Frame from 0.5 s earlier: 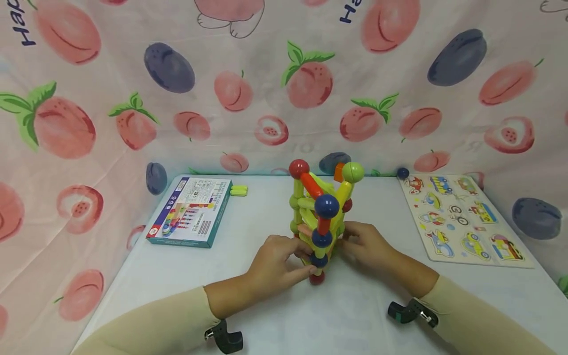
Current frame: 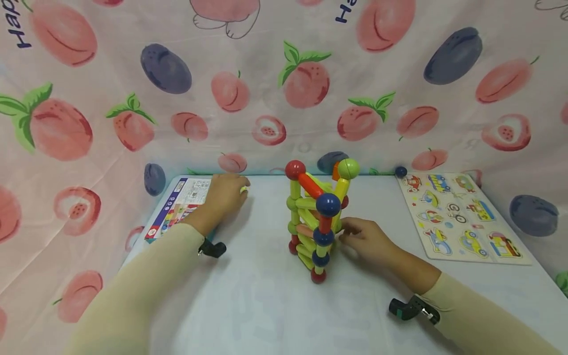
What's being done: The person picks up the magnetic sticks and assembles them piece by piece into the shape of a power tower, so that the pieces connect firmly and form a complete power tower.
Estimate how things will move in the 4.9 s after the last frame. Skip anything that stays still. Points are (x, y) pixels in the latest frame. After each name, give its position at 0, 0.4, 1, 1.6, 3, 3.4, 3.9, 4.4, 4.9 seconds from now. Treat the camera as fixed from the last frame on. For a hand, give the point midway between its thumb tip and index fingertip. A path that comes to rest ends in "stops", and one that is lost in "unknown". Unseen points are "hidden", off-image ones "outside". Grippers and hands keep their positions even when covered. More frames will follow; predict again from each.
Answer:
short light green magnetic stick: (238, 194) (239, 195) (299, 142) (325, 168) (314, 180) stops
short light green magnetic stick: (244, 188) (244, 188) (244, 188) (244, 188) (244, 188) (244, 188) (243, 188) (261, 175) (326, 158)
left hand: (253, 190) (239, 190) (295, 144) (324, 166) (304, 260) (318, 273) (250, 193) (264, 176) (323, 157)
right hand: (337, 232) (342, 219) (358, 178) (355, 168) (338, 244) (337, 232) (339, 233) (348, 216) (346, 210)

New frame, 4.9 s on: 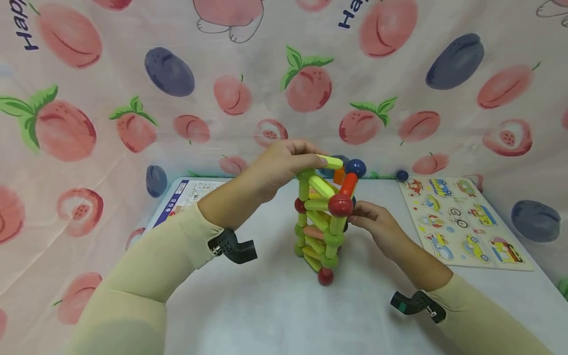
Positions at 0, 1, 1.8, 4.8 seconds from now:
short light green magnetic stick: (328, 162) (325, 176) stops
left hand: (325, 160) (297, 170) (301, 247) (307, 264)
right hand: (347, 213) (350, 223) (321, 280) (346, 162)

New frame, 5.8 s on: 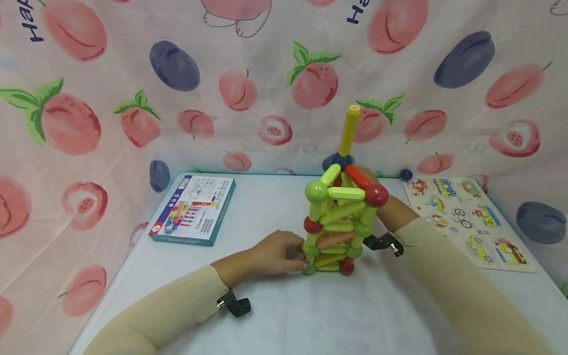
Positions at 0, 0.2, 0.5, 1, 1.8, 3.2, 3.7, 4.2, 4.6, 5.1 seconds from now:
long salmon pink magnetic stick: hidden hidden hidden (361, 162) (333, 126) stops
left hand: (309, 262) (309, 262) (308, 263) (308, 262) (301, 243) (308, 251) (324, 197) (327, 200) (320, 182) (325, 157)

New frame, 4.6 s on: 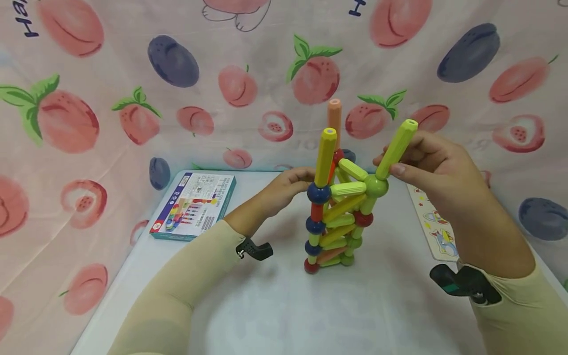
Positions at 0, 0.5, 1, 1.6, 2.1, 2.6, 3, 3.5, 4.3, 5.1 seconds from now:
long yellow magnetic stick: (325, 158) (325, 158) (325, 158) (325, 158) (325, 158) (325, 158) (325, 158) (325, 158) (325, 158) (338, 150)
long salmon pink magnetic stick: (335, 123) (335, 123) (335, 123) (335, 123) (335, 123) (343, 122) (343, 124) (346, 129) (347, 133) hidden
long light green magnetic stick: (396, 149) (388, 150) (388, 149) (388, 149) (388, 149) (388, 149) (388, 149) (382, 146) (372, 146) (369, 144)
dark blue magnetic ball: (408, 171) (408, 171) (408, 171) (408, 171) (406, 169) (386, 95) (352, 88) (363, 100) (363, 100) (356, 110)
left hand: (322, 180) (327, 154) (333, 153) (333, 152) (332, 141) (345, 125) (346, 126) (348, 132) unknown
right hand: (389, 160) (390, 160) (350, 258) (387, 193) (406, 175) (386, 97) (355, 86) (380, 144) (371, 145) (365, 106)

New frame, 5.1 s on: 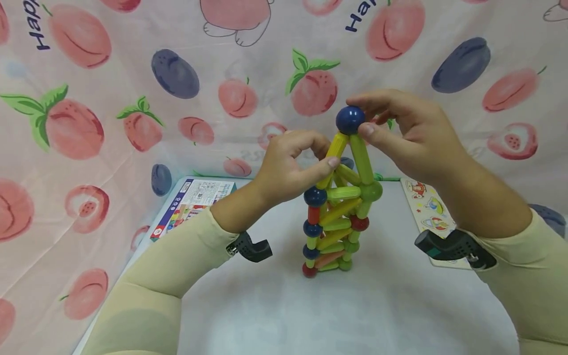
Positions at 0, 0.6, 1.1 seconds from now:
left hand: (332, 160) (304, 260) unknown
right hand: (359, 117) (352, 268) unknown

